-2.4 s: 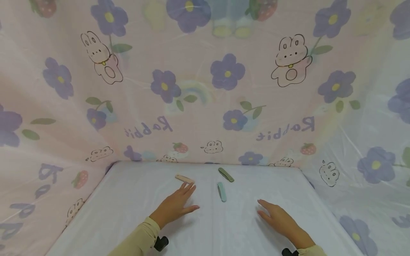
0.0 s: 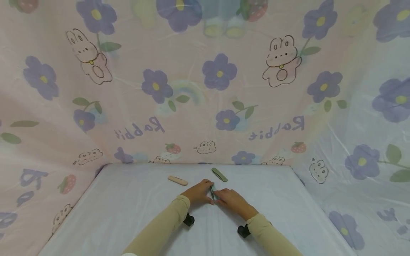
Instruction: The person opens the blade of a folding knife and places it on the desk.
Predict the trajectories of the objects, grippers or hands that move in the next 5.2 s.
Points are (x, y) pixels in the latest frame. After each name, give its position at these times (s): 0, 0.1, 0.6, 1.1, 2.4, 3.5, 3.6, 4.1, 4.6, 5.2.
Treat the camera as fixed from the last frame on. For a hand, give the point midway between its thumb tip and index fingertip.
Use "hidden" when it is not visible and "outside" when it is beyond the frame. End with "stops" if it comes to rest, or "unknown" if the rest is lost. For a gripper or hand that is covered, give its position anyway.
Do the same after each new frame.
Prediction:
mint blue folding knife: (213, 192) (212, 191) (208, 191) (210, 192) (212, 204) (209, 201) (209, 202) (209, 204) (208, 206) (208, 208)
left hand: (216, 194) (214, 193) (210, 189) (211, 200) (217, 202) (210, 200) (211, 200) (211, 201) stops
right hand: (217, 198) (216, 198) (213, 197) (213, 192) (216, 197) (213, 200) (214, 200) (214, 201) (213, 205) (213, 206)

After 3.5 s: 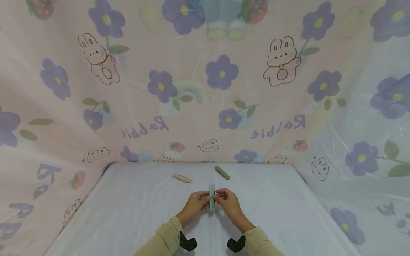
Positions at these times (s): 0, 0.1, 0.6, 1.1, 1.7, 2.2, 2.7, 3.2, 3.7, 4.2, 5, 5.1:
mint blue folding knife: (212, 197) (212, 198) (212, 200) (211, 202) (211, 203) (212, 203) (212, 205) (211, 204) (211, 204) (210, 205) stops
left hand: (213, 196) (214, 196) (214, 197) (213, 199) (213, 199) (213, 200) (213, 202) (212, 200) (212, 200) (210, 201) (207, 201) (206, 200)
right hand: (216, 196) (217, 196) (217, 197) (215, 201) (215, 202) (217, 201) (216, 203) (218, 202) (218, 200) (220, 204) stops

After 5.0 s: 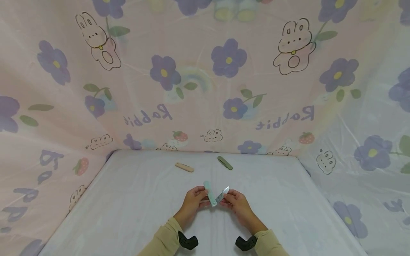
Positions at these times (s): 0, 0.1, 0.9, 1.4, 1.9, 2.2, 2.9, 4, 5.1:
mint blue folding knife: (211, 195) (210, 194) (208, 192) (207, 190) (207, 189) (207, 189) (208, 190) (209, 185) (210, 177)
left hand: (209, 192) (208, 191) (205, 189) (203, 188) (201, 187) (201, 188) (201, 188) (203, 185) (203, 178)
right hand: (225, 196) (225, 196) (227, 194) (227, 192) (226, 192) (226, 193) (226, 195) (229, 190) (228, 181)

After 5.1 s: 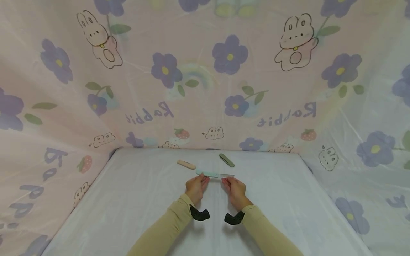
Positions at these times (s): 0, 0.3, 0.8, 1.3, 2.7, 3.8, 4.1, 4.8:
left hand: (205, 175) (203, 177) (201, 176) (201, 176) (198, 176) (174, 158) (172, 159) (179, 160)
right hand: (230, 178) (227, 179) (225, 178) (224, 178) (223, 178) (207, 164) (204, 163) (201, 164)

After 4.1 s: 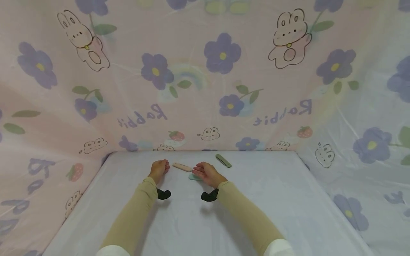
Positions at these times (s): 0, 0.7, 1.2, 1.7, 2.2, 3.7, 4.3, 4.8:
peach pink folding knife: (183, 167) (182, 167) (184, 165) (193, 162) (200, 167) (214, 184) (216, 183) (217, 184)
left hand: (167, 162) (174, 163) (176, 162) (183, 160) (191, 164) (205, 183) (208, 187) (212, 190)
right hand: (200, 165) (197, 166) (198, 164) (206, 164) (214, 170) (228, 186) (228, 180) (228, 178)

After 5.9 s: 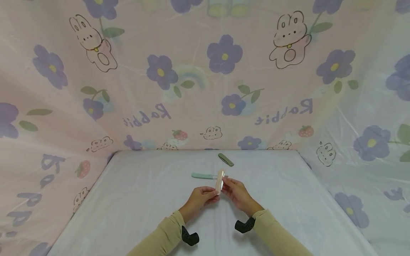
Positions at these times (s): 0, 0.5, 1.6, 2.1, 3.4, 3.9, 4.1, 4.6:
peach pink folding knife: (219, 182) (218, 184) (214, 194) (213, 195) (213, 195) (213, 197) stops
left hand: (219, 193) (219, 195) (213, 189) (213, 190) (212, 190) (212, 192) (212, 192) (209, 192)
right hand: (224, 180) (222, 184) (218, 194) (217, 192) (217, 193) (218, 195) stops

